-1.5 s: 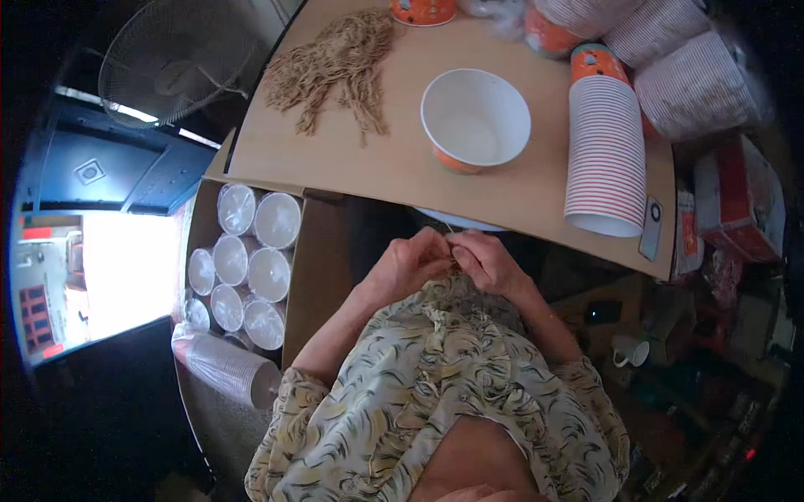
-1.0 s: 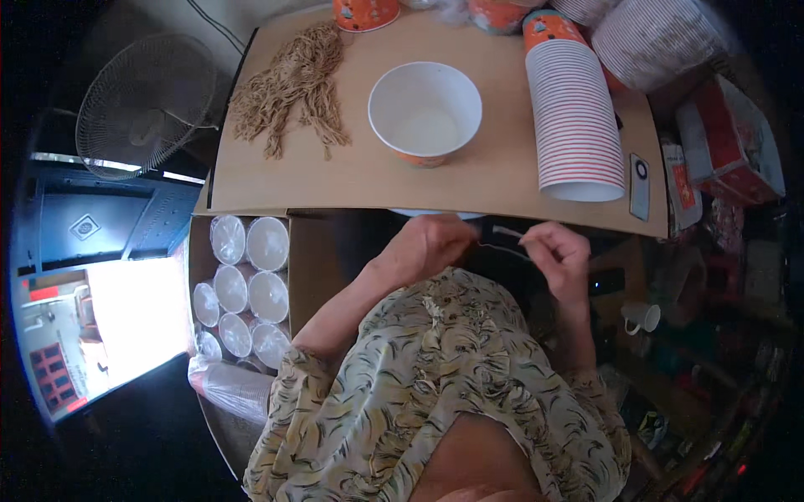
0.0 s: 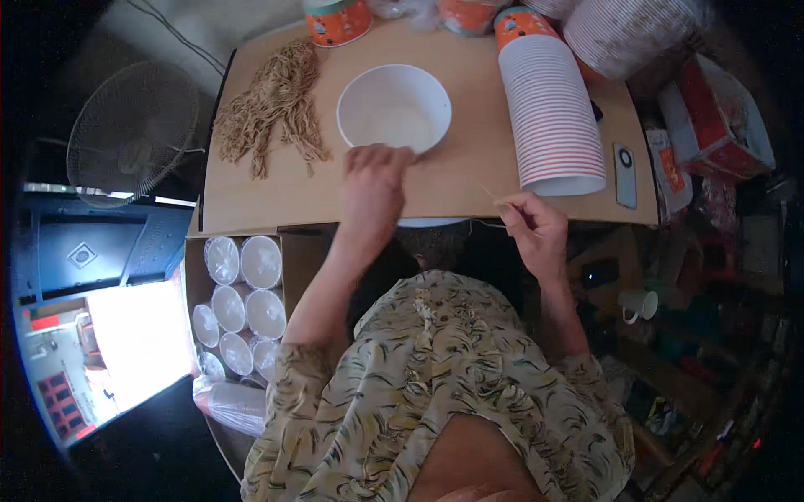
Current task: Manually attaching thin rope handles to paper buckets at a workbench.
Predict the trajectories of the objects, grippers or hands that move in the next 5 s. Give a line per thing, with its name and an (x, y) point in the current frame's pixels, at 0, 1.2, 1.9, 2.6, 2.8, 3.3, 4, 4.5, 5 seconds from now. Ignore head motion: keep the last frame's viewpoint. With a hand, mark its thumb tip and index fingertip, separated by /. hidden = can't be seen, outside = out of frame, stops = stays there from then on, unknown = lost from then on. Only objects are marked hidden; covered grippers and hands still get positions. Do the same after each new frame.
orange paper bucket with white inside: (394, 113) (424, 147) (396, 134) (402, 133) (402, 130) (402, 126) (402, 126) (369, 155) (378, 151)
thin tan rope strand: (491, 223) (448, 150) (443, 157) (449, 174) (448, 176) (460, 157) (439, 131) (454, 122) (463, 126)
left hand: (396, 171)/(410, 153) (407, 163)/(409, 150) (410, 173)/(416, 163) (431, 171)/(445, 159) (432, 171)/(438, 166) (448, 161)/(446, 151) (434, 175)/(415, 170) (429, 114)/(430, 117) (447, 124)/(453, 139)
right hand: (504, 205)/(504, 208) (459, 164)/(457, 158) (449, 165)/(447, 163) (455, 175)/(454, 178) (455, 177)/(453, 178) (459, 163)/(460, 151) (452, 118)/(450, 118) (463, 122)/(462, 123) (476, 114)/(470, 121)

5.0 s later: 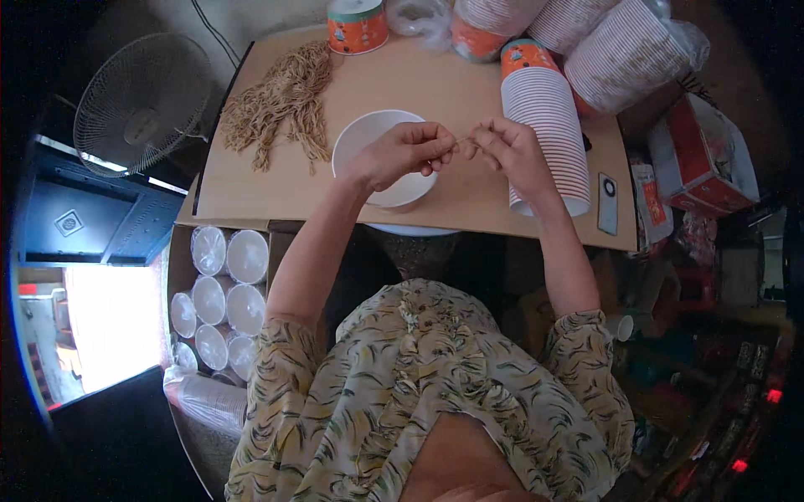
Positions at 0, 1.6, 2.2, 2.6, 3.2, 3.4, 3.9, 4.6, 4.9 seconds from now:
thin tan rope strand: (464, 143) (460, 155) (458, 154) (453, 158) (460, 163) (453, 157) (452, 158) (452, 153) (454, 152)
left hand: (450, 140)/(453, 154) (451, 164)/(454, 156) (450, 170)/(447, 162) (448, 165)/(447, 154) (449, 167)/(447, 159) (445, 165)/(441, 159) (447, 168)/(446, 155) (444, 164)/(439, 158) (444, 157)/(446, 156)
right hand: (476, 133)/(470, 139) (464, 148)/(466, 154) (460, 148)/(463, 153) (459, 150)/(462, 155) (459, 154)/(464, 162) (457, 152)/(463, 160) (458, 151)/(465, 161) (460, 148)/(460, 155) (468, 150)/(460, 145)

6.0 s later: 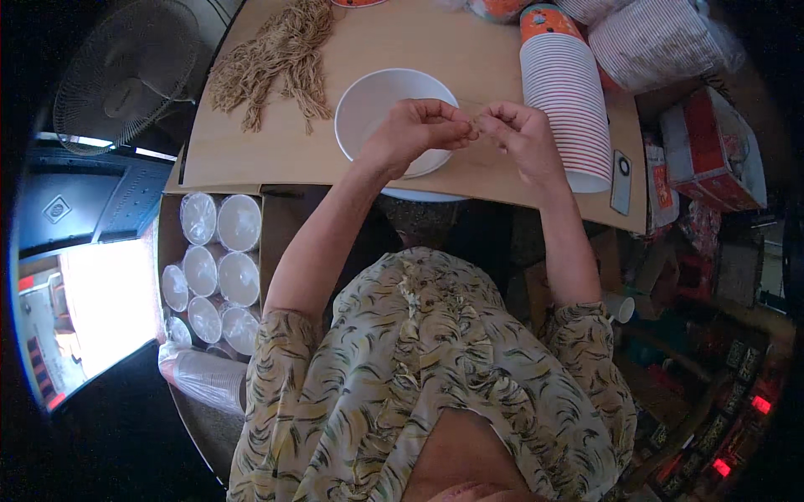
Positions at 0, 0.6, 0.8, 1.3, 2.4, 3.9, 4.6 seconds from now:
thin tan rope strand: (476, 123) (473, 127) (472, 122) (483, 126) (501, 132) (488, 132) (488, 141)
left hand: (464, 126)/(467, 126) (463, 122)/(465, 123) (460, 121)/(463, 121) (469, 122)/(473, 112) (478, 137)/(483, 137) (477, 139)/(478, 120) (474, 138)/(473, 134)
right hand: (481, 121)/(475, 120) (479, 128)/(478, 120) (484, 125)/(481, 119) (507, 124)/(496, 113) (522, 128)/(518, 126) (494, 132)/(495, 140) (492, 138)/(493, 148)

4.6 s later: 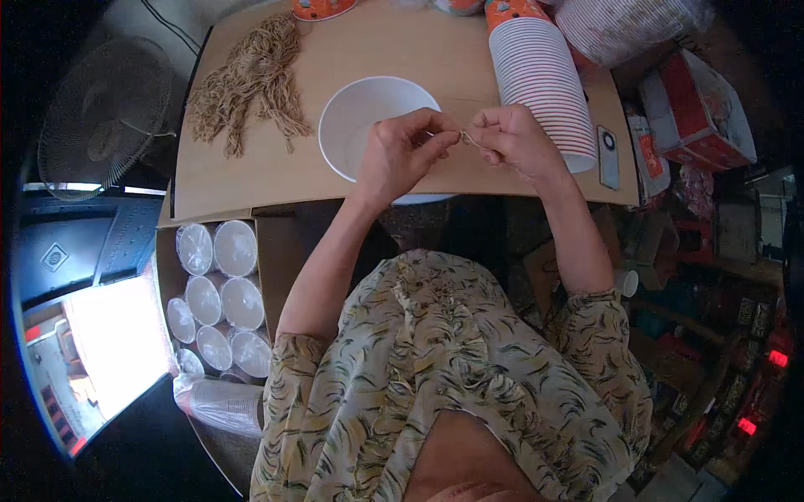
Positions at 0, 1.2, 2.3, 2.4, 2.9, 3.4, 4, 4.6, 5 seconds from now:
right hand: (470, 132)/(473, 142) (469, 135)/(466, 128) (465, 138)/(463, 129) (463, 137)/(462, 130) (466, 138)/(467, 134) (467, 138)/(467, 137) (466, 139)/(462, 140) (474, 124)/(465, 130) (468, 128)/(463, 129)

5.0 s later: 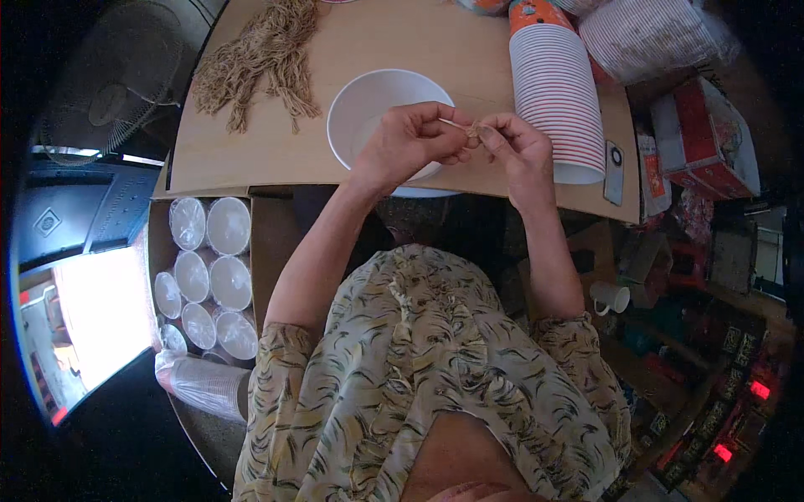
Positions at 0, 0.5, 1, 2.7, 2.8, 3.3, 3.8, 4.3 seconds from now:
orange paper bucket with white inside: (383, 120) (383, 120) (383, 120) (383, 120) (383, 120) (386, 96) (399, 90) (399, 90)
thin tan rope strand: (471, 133) (475, 131) (475, 132) (506, 142) (507, 142) (515, 97) (489, 82) (447, 157)
left hand: (463, 133)/(467, 122) (469, 141)/(470, 142) (467, 139)/(467, 142) (458, 155)/(460, 137) (457, 156)/(459, 131) (400, 158)/(404, 142) (444, 170)/(449, 165) (428, 214)/(425, 208)
right hand: (484, 128)/(478, 127) (484, 126)/(481, 126) (484, 128)/(480, 128) (596, 165)/(586, 165) (599, 159)/(588, 159) (545, 117)/(528, 119) (508, 103)/(493, 102) (447, 177)/(435, 149)

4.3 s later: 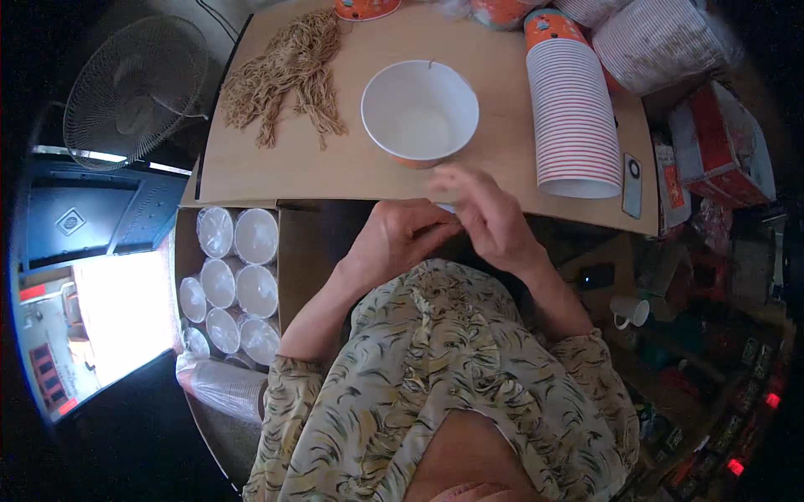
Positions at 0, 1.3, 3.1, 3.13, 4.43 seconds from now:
thin tan rope strand: (467, 176) (423, 129) (447, 172) (443, 171) (420, 141)
left hand: (450, 229)/(447, 223) (397, 135)/(396, 122) (429, 162)/(429, 161) (427, 158)/(428, 159) (424, 137)/(435, 150)
right hand: (467, 195)/(456, 168) (430, 141)/(436, 136) (459, 134)/(453, 119) (458, 135)/(450, 120) (448, 151)/(445, 135)

